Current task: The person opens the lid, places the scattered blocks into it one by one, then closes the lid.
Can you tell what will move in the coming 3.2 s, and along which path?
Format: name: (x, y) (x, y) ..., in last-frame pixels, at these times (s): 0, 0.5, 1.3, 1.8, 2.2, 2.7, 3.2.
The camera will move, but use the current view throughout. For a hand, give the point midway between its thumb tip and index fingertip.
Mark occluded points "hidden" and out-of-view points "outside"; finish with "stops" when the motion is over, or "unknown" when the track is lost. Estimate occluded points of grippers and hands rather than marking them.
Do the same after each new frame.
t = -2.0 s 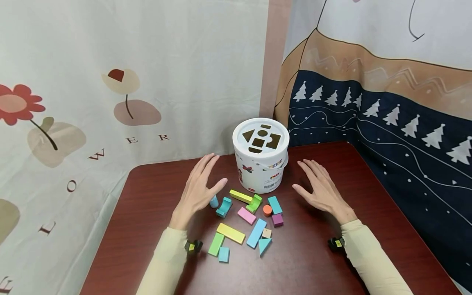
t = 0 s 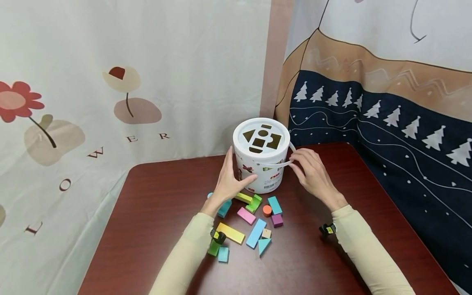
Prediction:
white shape-sorter lid: (262, 138) (262, 138) (262, 138) (262, 138) (260, 137) (262, 138) (252, 132)
right hand: (284, 163) (284, 151) (266, 137) (266, 139) (265, 136) (258, 132) (247, 131)

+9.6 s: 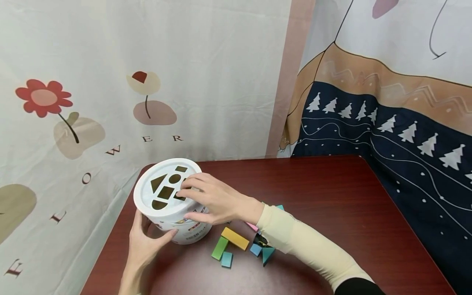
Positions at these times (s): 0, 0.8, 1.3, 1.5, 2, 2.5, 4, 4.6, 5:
white toy bucket: (179, 217) (179, 217) (179, 217) (179, 217) (179, 217) (180, 216) (179, 214) (177, 206) (177, 202)
white shape-sorter lid: (168, 187) (168, 187) (168, 187) (168, 186) (168, 187) (169, 186) (168, 177) (190, 160) (227, 155)
left hand: (154, 216) (154, 216) (155, 216) (155, 217) (155, 217) (155, 216) (155, 215) (154, 215) (138, 209)
right hand: (175, 207) (174, 210) (174, 210) (174, 210) (174, 210) (174, 210) (176, 200) (198, 183) (232, 178)

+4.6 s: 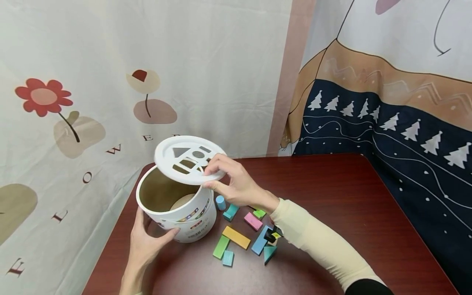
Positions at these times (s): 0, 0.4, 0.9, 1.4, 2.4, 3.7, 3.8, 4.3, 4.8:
white shape-sorter lid: (190, 159) (227, 154) (266, 155) (303, 160) (344, 164) (342, 177) stops
left hand: (155, 214) (138, 208) (158, 207) (159, 215) (158, 216) stops
right hand: (198, 182) (232, 177) (267, 175) (300, 177) (334, 176) (329, 193) (328, 191) (303, 188) (275, 197)

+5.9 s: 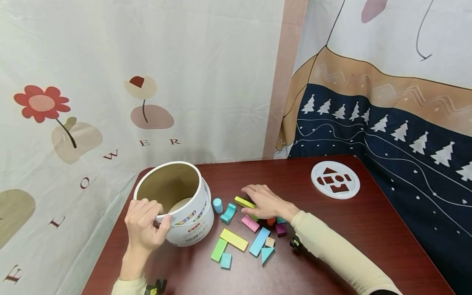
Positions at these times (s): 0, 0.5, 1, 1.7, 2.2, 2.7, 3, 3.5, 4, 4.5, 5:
long yellow-green block: (246, 202) (246, 202) (244, 203) (244, 203) (243, 195) (239, 184) (232, 178) (216, 171) (195, 167) (176, 170) (166, 176)
right hand: (236, 202) (235, 204) (236, 205) (238, 205) (237, 197) (232, 186) (225, 180) (210, 173) (188, 169) (170, 173) (160, 178)

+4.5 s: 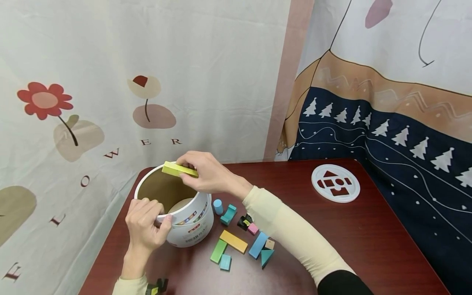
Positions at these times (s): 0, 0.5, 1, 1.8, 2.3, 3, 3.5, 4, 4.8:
long yellow-green block: (179, 170) (169, 176) (176, 198) (186, 203) stops
right hand: (172, 173) (162, 178) (160, 178) (156, 176) (160, 173) (192, 160) (213, 172) (212, 193) (208, 206)

